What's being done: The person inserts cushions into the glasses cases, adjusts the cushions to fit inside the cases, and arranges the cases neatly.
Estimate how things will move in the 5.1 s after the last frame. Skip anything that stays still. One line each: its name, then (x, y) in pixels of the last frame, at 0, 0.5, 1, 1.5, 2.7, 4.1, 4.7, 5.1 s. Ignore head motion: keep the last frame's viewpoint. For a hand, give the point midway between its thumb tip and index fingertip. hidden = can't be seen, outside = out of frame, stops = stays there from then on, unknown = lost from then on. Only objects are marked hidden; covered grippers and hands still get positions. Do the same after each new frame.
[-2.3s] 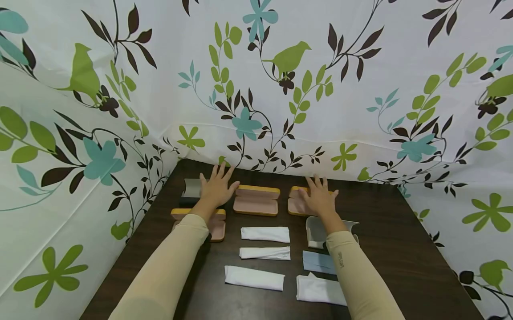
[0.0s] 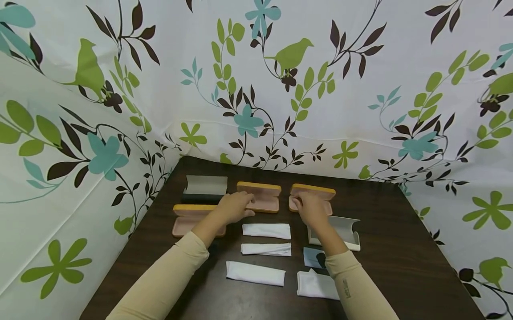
folded white cloth: (266, 230) (266, 230) (267, 231) (267, 232) (269, 227) (262, 198) (259, 198) (259, 195)
left hand: (252, 210) (252, 224) (251, 227) (248, 232) (250, 229) (240, 196) (237, 195) (236, 192)
right hand: (292, 202) (284, 227) (282, 232) (283, 235) (290, 233) (279, 203) (276, 200) (276, 197)

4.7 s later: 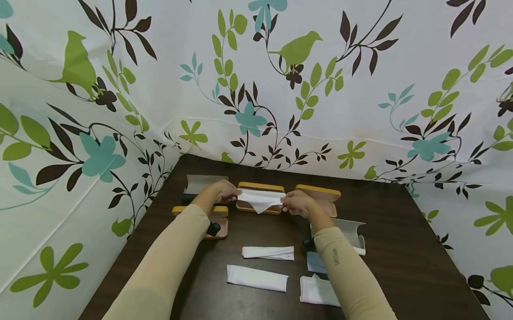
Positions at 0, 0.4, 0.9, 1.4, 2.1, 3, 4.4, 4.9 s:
left hand: (238, 196) (238, 193) (238, 199) (233, 202) (235, 203) (239, 189) (239, 201) (251, 209)

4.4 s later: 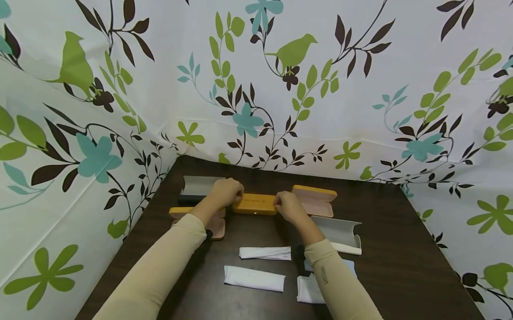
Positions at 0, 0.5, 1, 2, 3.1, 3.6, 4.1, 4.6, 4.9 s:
folded white cloth: (265, 253) (265, 253) (265, 253) (266, 252) (267, 245) (267, 240) (277, 225) (295, 209) (303, 201)
left hand: (237, 201) (248, 209) (252, 246) (250, 255) (245, 249) (245, 247) (254, 229) (272, 209) (282, 201)
right hand: (273, 208) (276, 212) (281, 234) (283, 255) (284, 249) (287, 244) (295, 230) (313, 215) (321, 206)

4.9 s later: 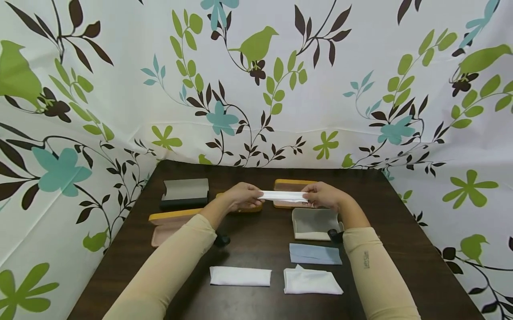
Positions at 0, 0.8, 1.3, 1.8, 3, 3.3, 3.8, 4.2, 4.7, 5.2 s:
folded white cloth: (283, 196) (295, 197) (295, 199) stops
left hand: (262, 197) (274, 197) (275, 192) (272, 205) (274, 203) (273, 204) (272, 201) (279, 187) (276, 190) (273, 195)
right hand: (301, 198) (314, 198) (317, 198) (313, 201) (308, 204) (308, 206) (312, 193) (310, 189) (306, 192) (306, 199)

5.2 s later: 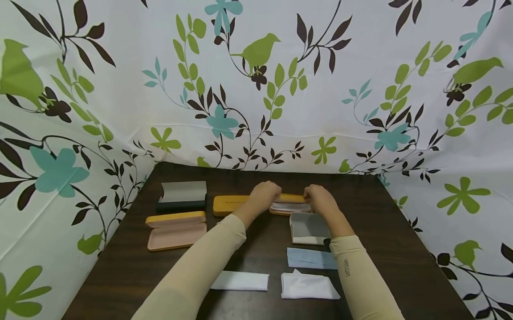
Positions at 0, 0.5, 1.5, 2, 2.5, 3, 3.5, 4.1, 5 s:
folded light blue cloth: (313, 259) (313, 259) (313, 259) (313, 259) (310, 259) (305, 249) (299, 250) (289, 246) (285, 244)
left hand: (271, 199) (271, 201) (272, 229) (284, 253) (287, 259) (282, 249) (280, 247) (272, 240) (267, 239)
right hand: (304, 203) (303, 210) (317, 212) (333, 260) (329, 266) (324, 255) (315, 253) (303, 248) (296, 248)

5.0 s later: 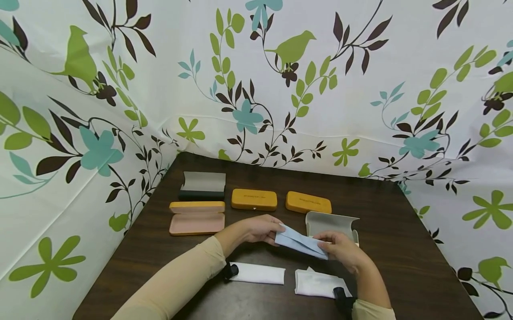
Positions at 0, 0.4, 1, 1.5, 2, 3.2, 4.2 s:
folded light blue cloth: (301, 242) (288, 238) (263, 229) (239, 227) (218, 224) (198, 223) (195, 223)
left hand: (286, 235) (273, 232) (246, 225) (221, 224) (197, 219) (167, 212) (168, 213)
right hand: (314, 246) (304, 240) (280, 229) (257, 224) (238, 218) (223, 218) (219, 226)

